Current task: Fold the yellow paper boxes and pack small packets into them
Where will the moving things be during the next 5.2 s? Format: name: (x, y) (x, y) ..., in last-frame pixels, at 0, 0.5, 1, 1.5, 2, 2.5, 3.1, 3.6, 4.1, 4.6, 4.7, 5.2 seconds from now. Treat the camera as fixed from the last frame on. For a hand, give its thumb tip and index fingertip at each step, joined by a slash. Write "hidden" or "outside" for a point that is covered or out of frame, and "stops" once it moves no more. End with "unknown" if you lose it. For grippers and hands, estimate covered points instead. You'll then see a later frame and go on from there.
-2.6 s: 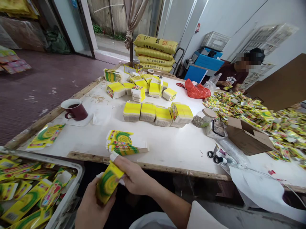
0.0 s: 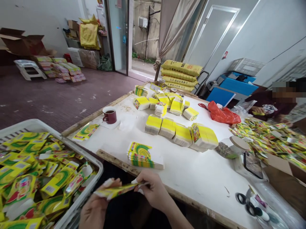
yellow paper box: (120, 190) (129, 194) (127, 198) (126, 198) (53, 215) outside stops
yellow paper box: hidden hidden hidden hidden (141, 152) (142, 152) (115, 192) (128, 187) (135, 194) (131, 196) (132, 193) (129, 192)
left hand: (101, 193)/(106, 187) (135, 204)/(124, 183) (134, 205)/(122, 183) (131, 210)/(126, 187) (49, 223)/(79, 188) (108, 190)/(112, 179) unknown
right hand: (140, 186)/(136, 187) (133, 185)/(138, 162) (127, 204)/(115, 184) (137, 202)/(126, 200) (146, 163)/(146, 157) (148, 162)/(150, 157) (120, 209)/(124, 192) (142, 185)/(135, 193) (133, 185)/(130, 173) (136, 196)/(123, 188) (137, 195)/(124, 186) (138, 201)/(127, 187)

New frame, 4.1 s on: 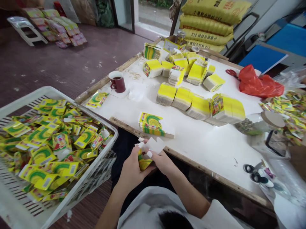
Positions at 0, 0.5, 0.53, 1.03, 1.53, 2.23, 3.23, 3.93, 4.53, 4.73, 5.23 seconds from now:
yellow paper box: (146, 155) (143, 156) (143, 154) (140, 153) (86, 151) hidden hidden hidden hidden hidden hidden
yellow paper box: hidden hidden hidden hidden (153, 122) (128, 150) (142, 153) (139, 152) (137, 152) (88, 150) (93, 152)
yellow paper box: hidden hidden hidden hidden hidden hidden hidden hidden hidden (152, 122) (144, 131)
left hand: (152, 165)/(142, 146) (144, 162)/(138, 147) (143, 162)/(138, 147) (143, 162)/(139, 145) (98, 160)/(104, 145) (119, 161)/(126, 141) (147, 165)/(138, 145) (142, 159)/(135, 144) (140, 158)/(125, 141) (85, 159)/(97, 143) (123, 162)/(126, 142)
right hand: (145, 149)/(141, 139) (147, 157)/(135, 150) (148, 156)/(136, 149) (148, 160)/(139, 149) (152, 136)/(156, 124) (142, 154)/(145, 145) (146, 155)/(145, 147) (145, 154)/(134, 148) (142, 156)/(142, 138) (157, 130)/(159, 124) (152, 142)/(155, 138)

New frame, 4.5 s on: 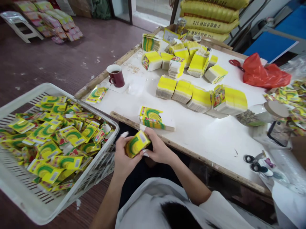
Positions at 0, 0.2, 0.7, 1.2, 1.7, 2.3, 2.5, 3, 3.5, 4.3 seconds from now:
yellow paper box: (137, 144) (90, 142) (95, 144) (95, 144) (95, 144) (95, 144) (95, 144) (95, 144) hidden hidden
yellow paper box: hidden (152, 115) (144, 124) (129, 144) (139, 146) (145, 149) (144, 148) (139, 146) (104, 140) hidden
yellow paper box: hidden hidden hidden hidden hidden hidden hidden hidden (152, 115) (123, 151)
left hand: (140, 149)/(126, 134) (87, 150)/(98, 136) (124, 152)/(126, 134) (125, 150)/(129, 143) (142, 160)/(135, 135) (148, 155)/(142, 141) (147, 155)/(142, 142) (141, 154)/(136, 141) (111, 148)/(112, 135) (120, 153)/(131, 141)
right hand: (143, 148)/(142, 130) (157, 123)/(159, 117) (152, 135)/(155, 130) (138, 152)/(139, 145) (147, 146)/(143, 150) (148, 150)/(140, 131) (143, 154)/(136, 134) (147, 150)/(138, 143) (150, 133)/(154, 118) (135, 164)/(139, 149)

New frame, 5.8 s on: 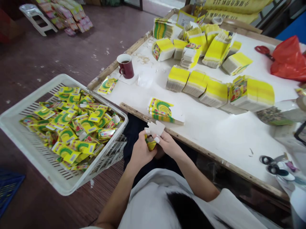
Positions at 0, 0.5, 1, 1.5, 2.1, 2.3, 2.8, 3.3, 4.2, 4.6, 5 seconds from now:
yellow paper box: hidden hidden hidden (163, 107) (132, 138) (142, 136) (151, 136) (155, 141) (146, 135) (106, 128) (106, 128)
yellow paper box: hidden hidden hidden hidden hidden hidden hidden hidden hidden (162, 107) (138, 134)
left hand: (155, 146)/(148, 132) (151, 142)/(146, 130) (150, 141)/(137, 126) (126, 131)/(129, 127) (121, 139)/(135, 135) (136, 139)/(138, 134) (155, 150)/(147, 129) (156, 149)/(151, 137) (147, 142)/(137, 129) (111, 134)/(119, 130) (134, 139)/(139, 128)
right hand: (152, 137)/(147, 126) (157, 135)/(150, 128) (154, 140)/(157, 121) (168, 115)/(170, 111) (138, 155)/(144, 141) (151, 141)/(150, 137) (155, 141)/(149, 138) (150, 144)/(147, 126) (154, 138)/(154, 123) (169, 115)/(171, 112) (151, 139)/(155, 132)

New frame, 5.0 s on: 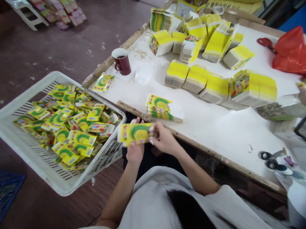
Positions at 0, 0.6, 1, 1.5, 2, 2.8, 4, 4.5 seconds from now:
yellow paper box: (136, 134) (141, 133) (138, 135) (142, 133) (149, 137) (150, 137) (149, 137) (149, 140)
left hand: (131, 139)/(136, 127) (139, 135)/(137, 131) (146, 136)/(135, 127) (137, 132)/(138, 130) (154, 150)/(144, 129) (151, 144)/(145, 129) (153, 143)/(143, 126) (152, 146)/(144, 130)
right hand: (150, 138)/(153, 131) (144, 144)/(150, 137) (146, 143)/(140, 131) (150, 135)/(148, 132) (154, 142)/(153, 133) (154, 136)/(147, 123) (153, 142)/(146, 130) (153, 146)/(148, 137)

